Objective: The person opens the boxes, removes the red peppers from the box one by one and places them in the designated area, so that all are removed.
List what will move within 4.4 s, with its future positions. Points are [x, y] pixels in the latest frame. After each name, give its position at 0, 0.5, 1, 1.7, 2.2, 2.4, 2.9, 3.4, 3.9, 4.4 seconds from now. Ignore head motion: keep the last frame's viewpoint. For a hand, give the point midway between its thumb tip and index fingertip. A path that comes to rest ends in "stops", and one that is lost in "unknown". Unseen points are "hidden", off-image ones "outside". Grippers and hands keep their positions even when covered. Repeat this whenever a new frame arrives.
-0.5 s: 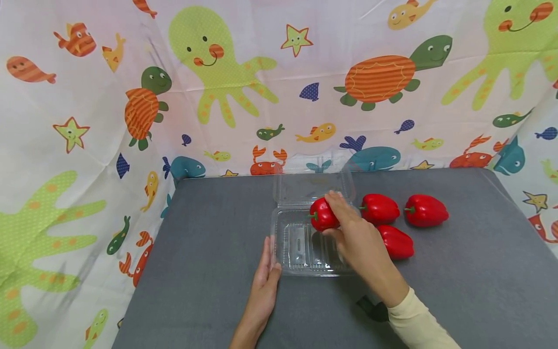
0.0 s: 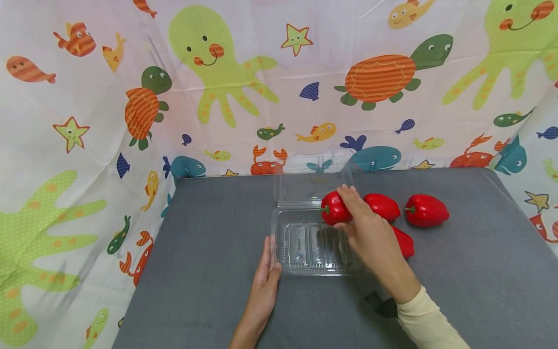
red bell pepper: [339, 207] [354, 199] [369, 197] [394, 199] [412, 205] [416, 207] [428, 215] [437, 223] [439, 233] [438, 240]
right hand: [339, 210] [355, 201] [368, 198] [393, 200] [413, 205] [418, 207] [430, 215] [437, 222] [438, 232] [436, 240]

